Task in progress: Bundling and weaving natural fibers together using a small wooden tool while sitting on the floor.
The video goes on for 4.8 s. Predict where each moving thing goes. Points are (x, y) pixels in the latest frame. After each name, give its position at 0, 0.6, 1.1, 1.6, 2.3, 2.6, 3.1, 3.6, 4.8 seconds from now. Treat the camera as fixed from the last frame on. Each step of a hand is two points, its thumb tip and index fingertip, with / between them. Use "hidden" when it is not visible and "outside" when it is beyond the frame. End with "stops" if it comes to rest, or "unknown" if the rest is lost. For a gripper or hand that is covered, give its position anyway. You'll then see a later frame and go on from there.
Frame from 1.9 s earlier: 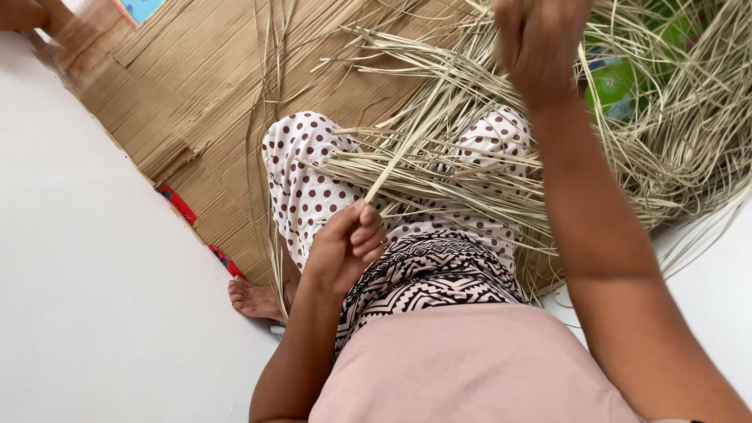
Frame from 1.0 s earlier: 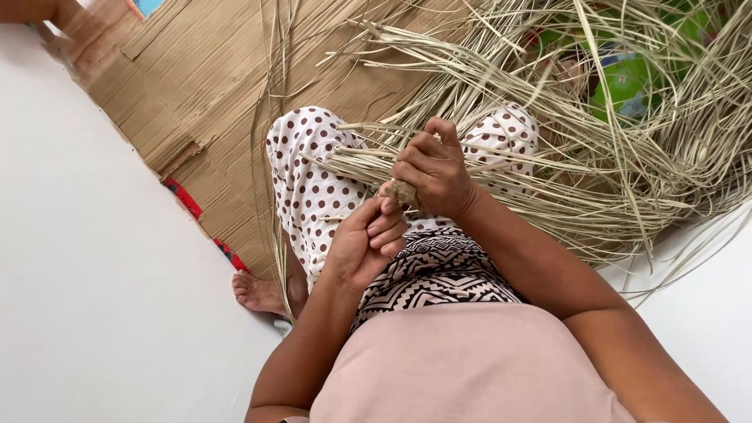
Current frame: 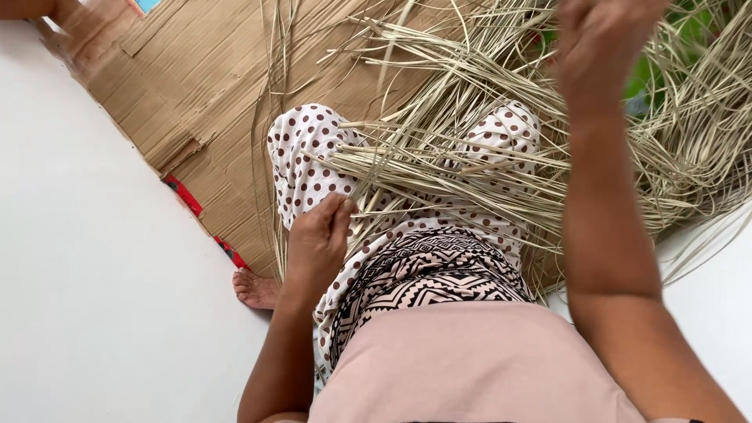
flat wooden stick tool: hidden (399, 93) (497, 46) (382, 206) (378, 148) (354, 162) (472, 46) (395, 114) (372, 142)
small bunch of dried fiber strips: (374, 170) (390, 164) (396, 166) (392, 130) (371, 184) (374, 192) (369, 166) (394, 161) (374, 154)
left hand: (351, 207)/(359, 217) (370, 206)/(368, 227) (325, 257)/(325, 278) (348, 194)/(350, 208) (362, 191)/(369, 181) (362, 190)/(370, 196) (285, 246)/(293, 249) (394, 169)/(395, 172) (359, 160)/(368, 169)

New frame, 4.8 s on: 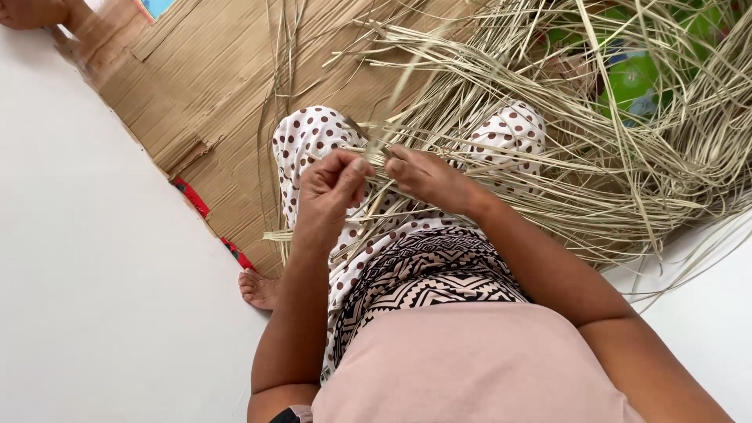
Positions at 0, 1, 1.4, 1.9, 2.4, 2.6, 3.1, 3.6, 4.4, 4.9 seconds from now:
flat wooden stick tool: (374, 141) (386, 143) (392, 143) (480, 41) (372, 135) (392, 104) (422, 85) (434, 65) (401, 97) (405, 91)
small bunch of dried fiber strips: (376, 153) (369, 105) (384, 159) (405, 157) (376, 176) (380, 163) (375, 146) (403, 156) (401, 153) (391, 151)
left hand: (361, 159)/(370, 168) (340, 153)/(346, 160) (389, 163)/(394, 157) (359, 199)/(362, 207) (366, 185)/(370, 190) (362, 191)/(362, 201) (356, 156)/(329, 119) (385, 186)/(388, 201) (397, 163)/(404, 171) (373, 152)/(355, 128)
right hand: (391, 166)/(385, 169) (530, 77)/(524, 103) (374, 160)/(382, 136) (458, 25)/(478, 56) (361, 140)/(377, 150) (378, 106)/(385, 113) (405, 92)/(432, 123) (411, 70)/(431, 94) (383, 103)/(409, 131) (390, 99)/(422, 128)

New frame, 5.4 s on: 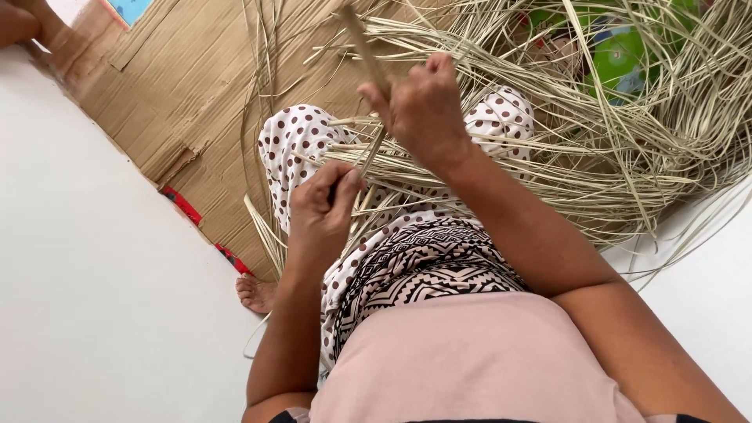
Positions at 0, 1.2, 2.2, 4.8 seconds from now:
flat wooden stick tool: (380, 80) (400, 91) (380, 87) (314, 150)
small bunch of dried fiber strips: (370, 156) (187, 161) (165, 152) hidden
left hand: (357, 176)/(362, 190) (258, 152)/(253, 142) (330, 145)/(302, 116) (281, 179)/(259, 177)
right hand: (361, 89)/(391, 107) (389, 93)/(389, 102) (366, 88)/(391, 101) (329, 138)/(292, 181)

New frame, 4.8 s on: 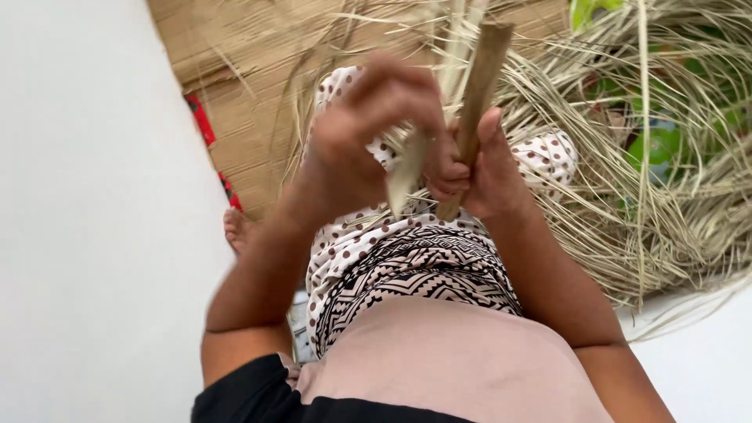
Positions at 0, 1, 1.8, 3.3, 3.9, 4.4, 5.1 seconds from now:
flat wooden stick tool: (474, 118) hidden (512, 154) (501, 123) (469, 150) outside (580, 149)
small bunch of dried fiber strips: (417, 153) (543, 191) (500, 163) (482, 161) (413, 133) (555, 117) (491, 153)
left hand: (437, 131)/(430, 119) (199, 104)/(215, 103) (500, 173)/(498, 180) (471, 168)/(471, 178) (385, 113)/(375, 106) (258, 131)/(266, 125) (451, 155)/(445, 156)
right hand: (497, 113)/(429, 137) outside (505, 149)/(522, 142) (483, 120)/(499, 131) (471, 169)/(433, 153) outside (558, 144)/(551, 146)

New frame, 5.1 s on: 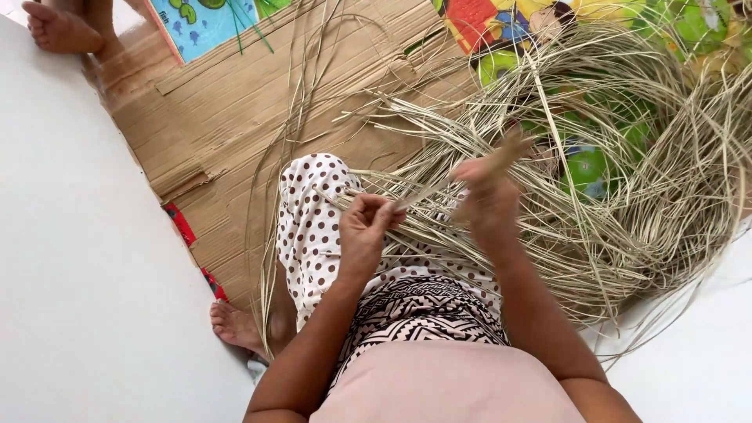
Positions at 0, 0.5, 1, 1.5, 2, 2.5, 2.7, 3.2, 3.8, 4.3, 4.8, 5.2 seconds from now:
flat wooden stick tool: (491, 174) (403, 196) (449, 142) (526, 97) (411, 174) (416, 153) (447, 120) (574, 98) (416, 173) (395, 161) (434, 142) (393, 174)
small bunch of dried fiber strips: (423, 194) (396, 208) (423, 200) (434, 168) (395, 185) (403, 193) (412, 183) (417, 177) (397, 184) (391, 201) (326, 175) (384, 196)
left hand: (392, 204)/(388, 205) (399, 212)/(399, 216) (408, 226)/(404, 248) (386, 230)/(393, 224) (384, 197)/(396, 183) (394, 211)/(396, 224) (385, 232)/(387, 243) (279, 261)/(290, 257) (381, 201)/(400, 188) (378, 215)/(384, 225) (212, 221)/(237, 178) (388, 202)/(394, 201)
right hand: (471, 174)/(468, 176) (383, 200)/(406, 203) (430, 138)/(446, 161) (512, 86)/(515, 109) (395, 164)/(416, 196) (397, 155)/(420, 172) (434, 112)/(446, 139) (588, 53)/(581, 88) (407, 163)/(420, 193) (379, 163)/(400, 179) (422, 133)/(430, 156) (381, 181)/(393, 195)

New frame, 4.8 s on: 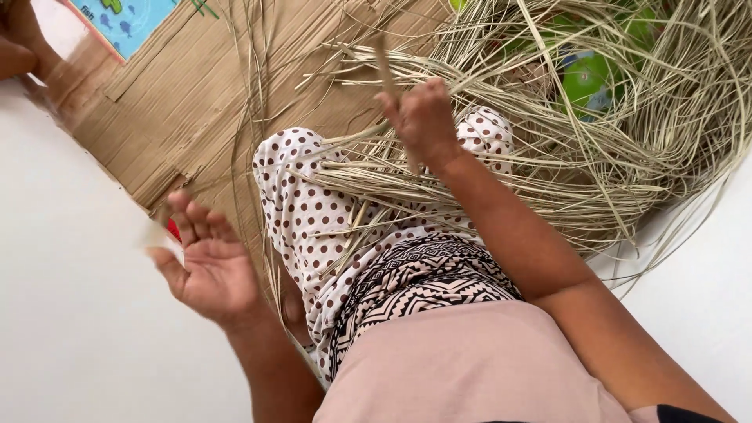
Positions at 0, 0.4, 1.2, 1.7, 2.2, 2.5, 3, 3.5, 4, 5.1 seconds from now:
flat wooden stick tool: (396, 103) (351, 152) (381, 127) (456, 64) (383, 110) (428, 69) (366, 124) (474, 48) (567, 40) hidden
small bunch of dried fiber strips: (282, 168) (348, 177) (376, 161) (371, 171) (378, 151) (369, 172) (362, 155) (357, 176) (155, 173) hidden
left hand: (165, 247)/(183, 194) (355, 182)/(361, 180) (386, 161)/(384, 155) (322, 219)/(326, 225) (388, 160)/(396, 163) (336, 219)/(342, 226) (381, 162)/(386, 179) (298, 235)/(306, 246) (167, 228)/(172, 232) (156, 261)/(169, 275)
right hand: (379, 96)/(397, 119) (338, 163)/(359, 173) (367, 132)/(400, 148) (436, 51)/(450, 74) (370, 122)/(393, 141) (406, 68)/(423, 89) (360, 135)/(388, 143) (458, 29)/(475, 59) outside/(547, 17) unknown

